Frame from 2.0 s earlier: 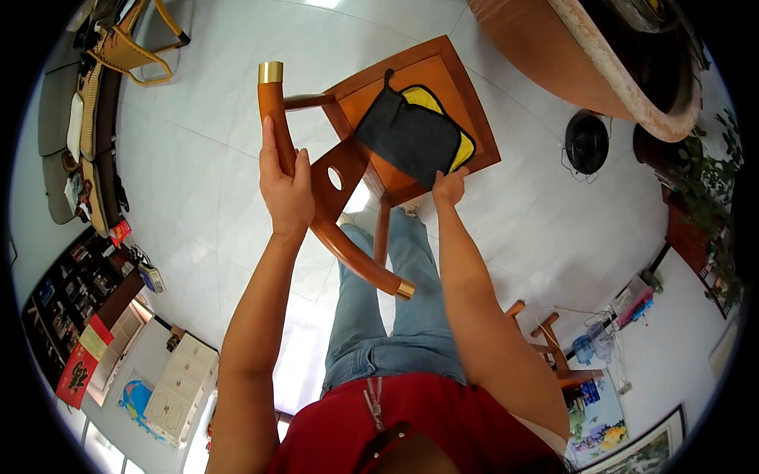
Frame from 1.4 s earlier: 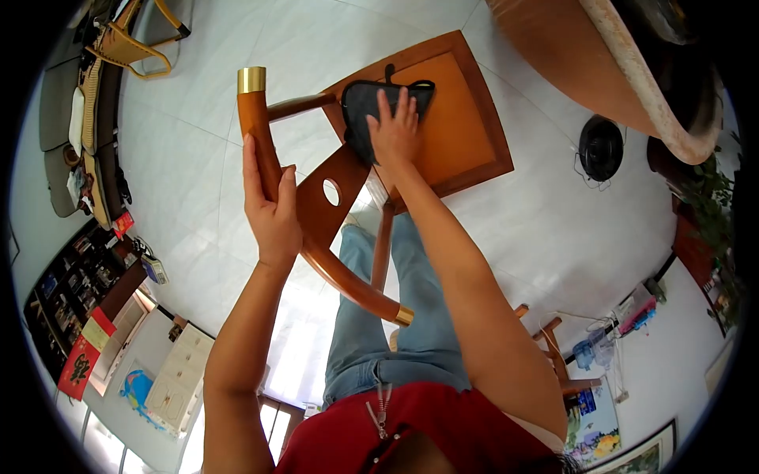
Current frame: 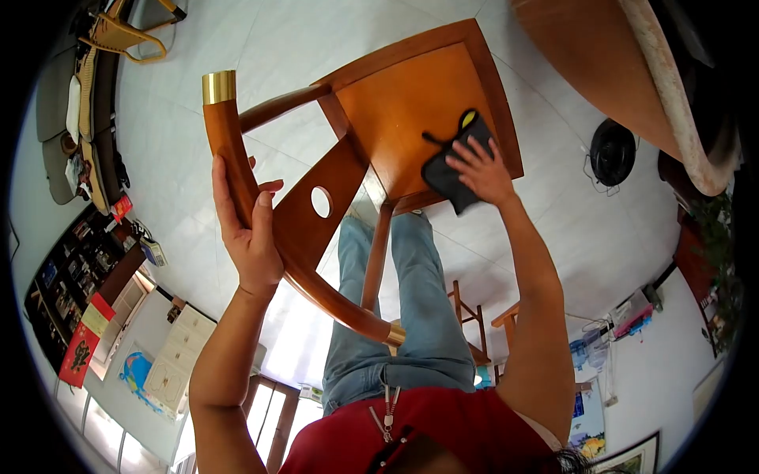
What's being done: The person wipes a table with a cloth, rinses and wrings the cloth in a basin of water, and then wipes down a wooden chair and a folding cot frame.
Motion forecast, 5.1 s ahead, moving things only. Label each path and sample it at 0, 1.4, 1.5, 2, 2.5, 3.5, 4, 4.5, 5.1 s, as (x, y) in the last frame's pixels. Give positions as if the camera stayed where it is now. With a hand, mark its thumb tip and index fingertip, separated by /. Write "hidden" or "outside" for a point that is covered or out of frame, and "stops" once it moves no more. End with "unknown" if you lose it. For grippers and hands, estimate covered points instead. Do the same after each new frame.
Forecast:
dark gray and yellow cloth: (457, 166) (389, 129) (371, 111) (303, 210) (322, 192) (377, 233) (466, 334) (218, 271) (277, 169)
wooden chair with brass-tipped curved backrest: (368, 154) (370, 168) (367, 169) (369, 162) (371, 164) (357, 182) (373, 162) (373, 162) (355, 144)
left hand: (261, 193)/(218, 154) (263, 193)/(220, 153) (263, 193)/(221, 153) (260, 195)/(222, 154) (260, 192)/(219, 153) (262, 184)/(228, 142) (214, 213)/(231, 177) (212, 268)/(225, 244) (265, 161)/(265, 129)
right hand: (462, 176)/(449, 157) (387, 145)/(381, 124) (363, 130)/(365, 109) (318, 241)/(304, 204) (323, 223)/(323, 180) (384, 234)/(380, 217) (496, 347)/(481, 319) (267, 310)/(253, 287) (341, 285)/(356, 261)

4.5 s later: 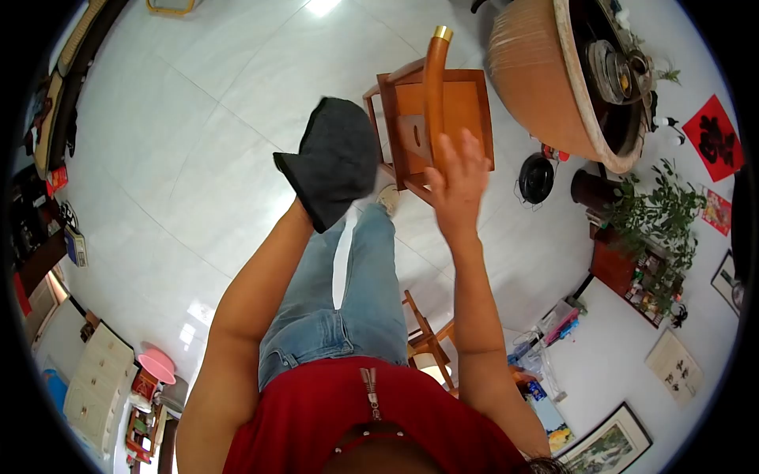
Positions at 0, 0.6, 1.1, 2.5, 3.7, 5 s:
dark gray and yellow cloth: (332, 160) (441, 91) (438, 102) (410, 140) (425, 176) (418, 63)
wooden chair with brass-tipped curved backrest: (433, 124) (425, 114) (421, 114) (433, 113) (434, 121) (445, 117)
left hand: (342, 149)/(359, 133) (444, 83)/(437, 70) (437, 120)/(439, 105) (400, 141)/(402, 132) (420, 184)/(421, 180) (412, 73)/(416, 62)
right hand: (431, 170)/(444, 139) (455, 176)/(460, 164) stops

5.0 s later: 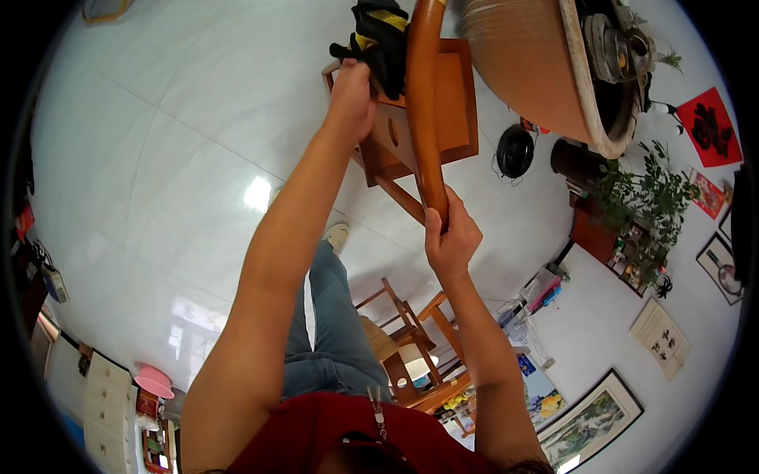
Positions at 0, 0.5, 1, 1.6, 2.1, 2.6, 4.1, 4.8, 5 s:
dark gray and yellow cloth: (378, 43) (410, 105) (445, 189) (497, 262) (452, 301) (483, 367) (449, 281) (428, 257) (458, 246)
wooden chair with brass-tipped curved backrest: (417, 113) (447, 140) (471, 207) (487, 271) (502, 280) (517, 325) (473, 261) (490, 269) (496, 271)
left hand: (370, 57)/(376, 41) (408, 136)/(397, 95) (446, 204)/(440, 172) (490, 270)/(493, 257) (447, 303)/(449, 291) (464, 383)/(471, 378) (498, 271)/(505, 261) (498, 274)/(504, 266) (498, 275)/(505, 268)
right hand: (430, 206)/(443, 186) (420, 219)/(440, 175) (415, 281)/(444, 252) (455, 304)/(477, 291) (464, 314)/(484, 300) (484, 383)/(489, 359) (447, 272)/(455, 285) (416, 264)/(430, 251) (447, 248)/(463, 238)

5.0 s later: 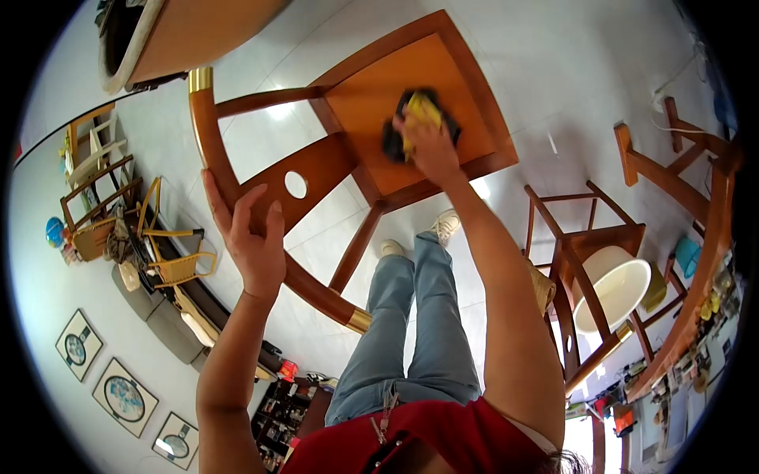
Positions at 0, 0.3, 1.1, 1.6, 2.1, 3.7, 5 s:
dark gray and yellow cloth: (420, 124) (369, 107) (223, 137) (305, 271) (307, 290) (292, 202) (138, 300)
wooden chair with brass-tipped curved backrest: (362, 142) (330, 152) (225, 266) (211, 309) (229, 287) (246, 234) (92, 335)
left hand: (272, 208)/(264, 191) (273, 206)/(262, 189) (239, 220)/(202, 186) (232, 237)/(196, 198) (220, 221)/(211, 177) (200, 285)/(214, 237) (137, 313)/(142, 301)
right hand: (413, 145)/(395, 119) (364, 125)/(346, 106) (210, 140)/(227, 101) (303, 275)/(280, 237) (306, 290)/(266, 279) (291, 215)/(271, 190) (128, 288)/(134, 294)

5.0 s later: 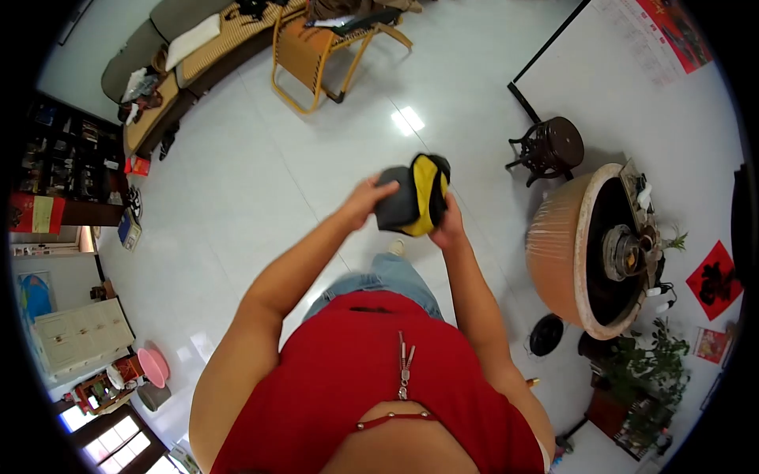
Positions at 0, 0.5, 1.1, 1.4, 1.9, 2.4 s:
dark gray and yellow cloth: (414, 196) (362, 86) (358, 8) outside (359, 20) (398, 4)
left hand: (395, 184)/(394, 175) (347, 68)/(347, 67) outside (334, 15)/(325, 23) (330, 30)/(324, 39) (331, 33)/(327, 41)
right hand: (441, 189)/(420, 182) (377, 85)/(384, 84) (371, 6)/(362, 12) outside (363, 25)/(354, 21) (401, 11)/(395, 3)

